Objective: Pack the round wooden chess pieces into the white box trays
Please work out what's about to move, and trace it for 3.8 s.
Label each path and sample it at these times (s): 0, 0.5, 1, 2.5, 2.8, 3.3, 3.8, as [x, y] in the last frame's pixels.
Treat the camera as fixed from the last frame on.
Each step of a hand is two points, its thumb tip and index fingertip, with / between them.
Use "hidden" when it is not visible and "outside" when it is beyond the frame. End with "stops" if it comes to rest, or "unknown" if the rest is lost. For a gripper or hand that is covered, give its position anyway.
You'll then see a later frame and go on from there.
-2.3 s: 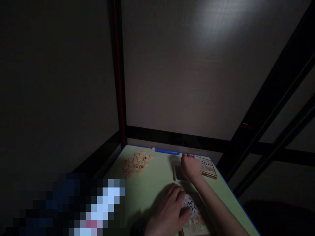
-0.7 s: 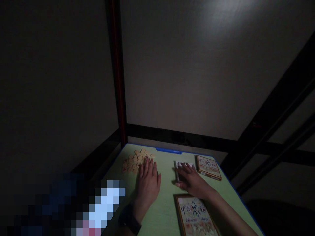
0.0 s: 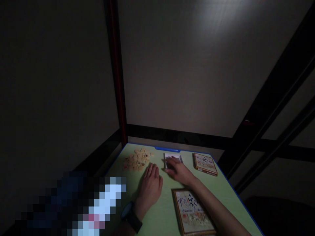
white box tray: [173, 161] [174, 162] [178, 162] [186, 164] stops
printed chess box lid: [192, 211] [190, 214] [192, 214] [177, 197] [173, 185] [165, 185] [196, 176]
white box tray: hidden hidden hidden hidden hidden [157, 204] [159, 189]
left hand: [160, 177]/[158, 168] [167, 182]/[170, 174] [177, 178]/[177, 168] unknown
right hand: [166, 171]/[164, 161] outside/[181, 194] outside/[180, 197] [186, 224]/[172, 181] [179, 211]/[167, 171] [172, 218]/[160, 171] [198, 200]/[190, 163]

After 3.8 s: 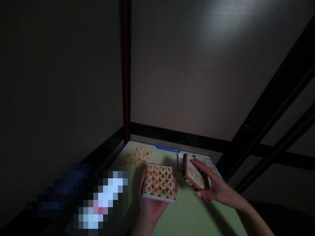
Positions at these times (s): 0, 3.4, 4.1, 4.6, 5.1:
printed chess box lid: [195, 174] [211, 198] stops
white box tray: [160, 184] [150, 149] [142, 146] [142, 143] [145, 153]
boxed batch of round wooden chess pieces: [160, 182] hidden [146, 168] hidden hidden
left hand: [146, 172]/[164, 168] [155, 152]/[149, 142] [144, 148]/[140, 140] [144, 146]/[142, 140] unknown
right hand: [196, 195]/[190, 162] [148, 151]/[147, 151] [149, 150]/[145, 152] [143, 156]/[138, 154] [139, 185]/[135, 184]

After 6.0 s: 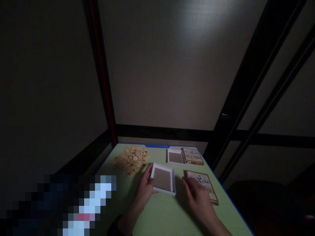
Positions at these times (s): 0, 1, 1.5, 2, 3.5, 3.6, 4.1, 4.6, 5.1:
printed chess box lid: [201, 186] [200, 165] stops
white box tray: [163, 179] [165, 172] [171, 174] [178, 169] [159, 183] [162, 179] stops
left hand: [155, 180]/[151, 164] [158, 174]/[157, 161] [166, 179]/[164, 167] [169, 175]/[174, 169] [129, 175]/[134, 173] [129, 174]/[134, 172] [135, 178]/[140, 173] [137, 177]/[139, 178] [136, 178]/[137, 179]
right hand: [183, 182]/[179, 178] [195, 171]/[198, 163] [185, 175]/[185, 169] [191, 177]/[188, 169] [152, 172]/[148, 174] [145, 171]/[142, 171] [142, 175]/[138, 177] [143, 164]/[142, 164] [142, 166]/[139, 167]

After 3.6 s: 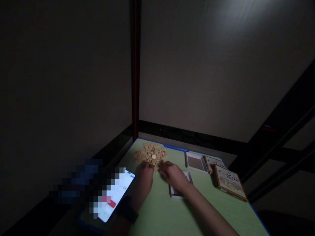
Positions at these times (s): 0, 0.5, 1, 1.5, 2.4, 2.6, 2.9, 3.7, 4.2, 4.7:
left hand: [148, 171]/[152, 170] [152, 176]/[157, 172] [155, 175]/[156, 177] [154, 176]/[154, 177] [157, 176]/[157, 176] [157, 177]/[157, 174] [157, 177]/[157, 176] [157, 177]/[158, 175] [146, 172]/[151, 169] [145, 172]/[149, 169]
right hand: [163, 172]/[160, 171] [159, 174]/[155, 175] [161, 164]/[160, 163] [159, 165]/[157, 166] [158, 162]/[154, 163] [153, 164]/[150, 163] [158, 160]/[155, 162] [170, 163]/[167, 167] [166, 161]/[165, 162] [155, 158]/[153, 158]

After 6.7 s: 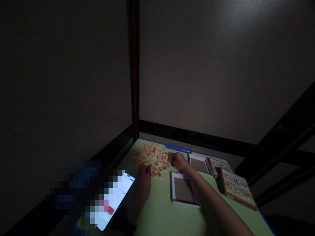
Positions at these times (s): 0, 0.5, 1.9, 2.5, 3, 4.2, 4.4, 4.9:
round wooden chess piece: hidden hidden hidden hidden hidden [158, 167] [160, 167] [169, 161]
right hand: [172, 163]/[169, 163] [172, 161]/[169, 159] [173, 160]/[169, 161] [166, 160]/[164, 159] [172, 156]/[169, 157] [157, 169]/[153, 168] [161, 168]/[159, 167] [170, 163]/[167, 164]

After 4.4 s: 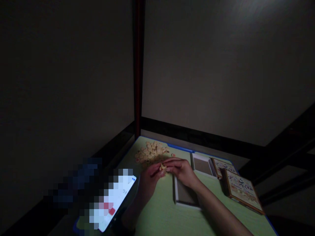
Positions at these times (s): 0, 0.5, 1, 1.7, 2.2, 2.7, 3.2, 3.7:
round wooden chess piece: [163, 167] [172, 161] [175, 159] hidden hidden hidden hidden hidden
round wooden chess piece: [161, 169] [163, 172] [164, 177] [165, 175] [178, 162] [175, 157] hidden hidden
left hand: [164, 170]/[163, 165] [164, 175]/[166, 168] [165, 180]/[168, 176] [167, 178]/[163, 173] [166, 178]/[164, 177] [162, 179]/[165, 184] stops
right hand: [164, 168]/[161, 167] [173, 163]/[170, 164] [177, 163]/[172, 164] [173, 175]/[162, 169] [182, 165]/[176, 166] [178, 159]/[175, 161] [165, 157]/[161, 158] [170, 156]/[164, 158]

